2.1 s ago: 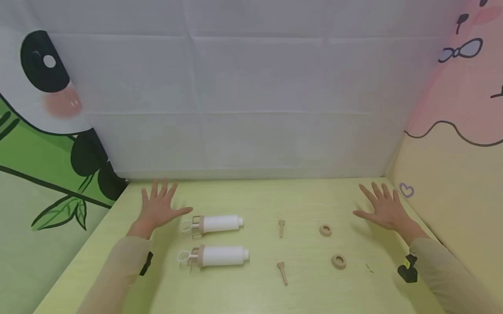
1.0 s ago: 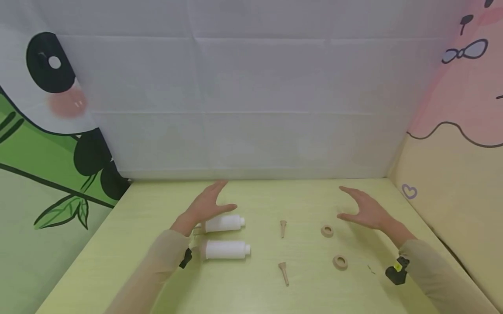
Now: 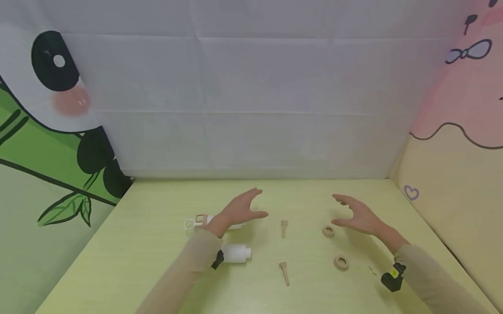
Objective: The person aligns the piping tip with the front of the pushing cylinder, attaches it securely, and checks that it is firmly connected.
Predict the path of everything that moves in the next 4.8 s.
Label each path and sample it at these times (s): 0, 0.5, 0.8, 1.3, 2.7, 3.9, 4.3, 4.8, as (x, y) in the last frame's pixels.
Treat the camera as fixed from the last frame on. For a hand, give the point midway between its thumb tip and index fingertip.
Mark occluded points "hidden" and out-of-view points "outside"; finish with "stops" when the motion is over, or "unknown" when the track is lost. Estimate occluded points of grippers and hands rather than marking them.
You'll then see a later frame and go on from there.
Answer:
long beige piping tip: (284, 228) (284, 228) (284, 228) (284, 228) (284, 224) (283, 224) (281, 213) (277, 213)
left hand: (257, 201) (266, 207) (274, 214) (278, 219) (277, 224) (278, 226) (277, 217) (272, 214)
right hand: (324, 207) (323, 212) (321, 214) (319, 216) (318, 221) (317, 225) stops

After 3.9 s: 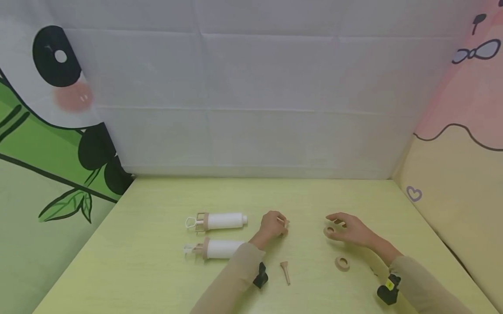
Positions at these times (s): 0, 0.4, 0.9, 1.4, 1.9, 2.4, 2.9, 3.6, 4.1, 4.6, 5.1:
long beige piping tip: (284, 223) (283, 213) (279, 213) (277, 217) (274, 219) (272, 220) (274, 220) (277, 215) (282, 215) stops
beige coupler ring: (329, 231) (329, 231) (330, 230) (330, 230) (329, 229) (319, 227) (303, 228) (292, 224) (289, 222) (289, 220) (289, 218)
left hand: (279, 226) (278, 216) (274, 214) (273, 216) (270, 215) (266, 212) (267, 213) (269, 209) (274, 210) stops
right hand: (319, 226) (319, 228) (319, 229) (318, 230) (319, 228) (308, 226) (294, 228) (282, 223) (281, 221) stops

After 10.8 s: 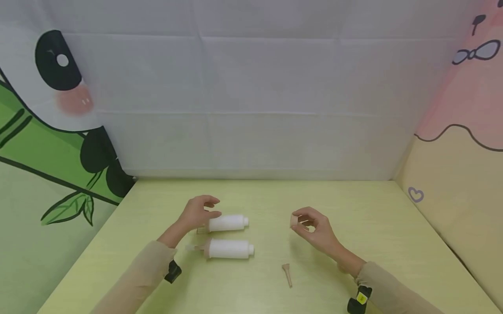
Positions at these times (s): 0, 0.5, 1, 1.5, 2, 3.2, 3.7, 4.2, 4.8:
white piping syringe cylinder: (222, 223) (222, 223) (222, 223) (222, 224) (221, 217) (247, 209) (250, 211) (253, 212) (255, 212)
long beige piping tip: (302, 223) (302, 225) (301, 226) (300, 226) (299, 227) (297, 216) (294, 213) stops
beige coupler ring: (294, 221) (294, 223) (292, 224) (292, 225) (292, 224) (288, 213) (285, 212) stops
left hand: (214, 207) (205, 218) (207, 222) (208, 225) (206, 218) (230, 212) (233, 213) (235, 215) (236, 216)
right hand: (286, 221) (286, 223) (285, 224) (284, 225) (284, 225) (281, 213) stops

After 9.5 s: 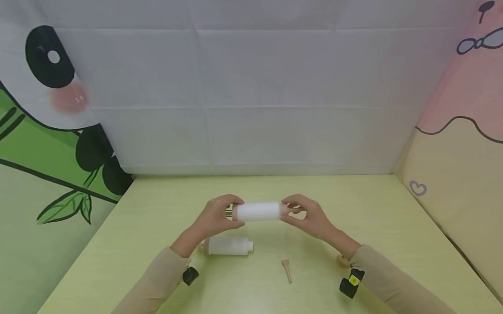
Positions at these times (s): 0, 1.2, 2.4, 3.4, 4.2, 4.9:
white piping syringe cylinder: (252, 211) (253, 212) (255, 212) (249, 221) (254, 218) (254, 219)
long beige piping tip: (295, 210) (297, 213) (299, 211) (294, 223) (297, 219) (298, 218)
beige coupler ring: (284, 210) (285, 212) (287, 212) (283, 222) stops
right hand: (276, 210) (278, 214) (282, 214) (275, 222) (277, 219) (280, 221)

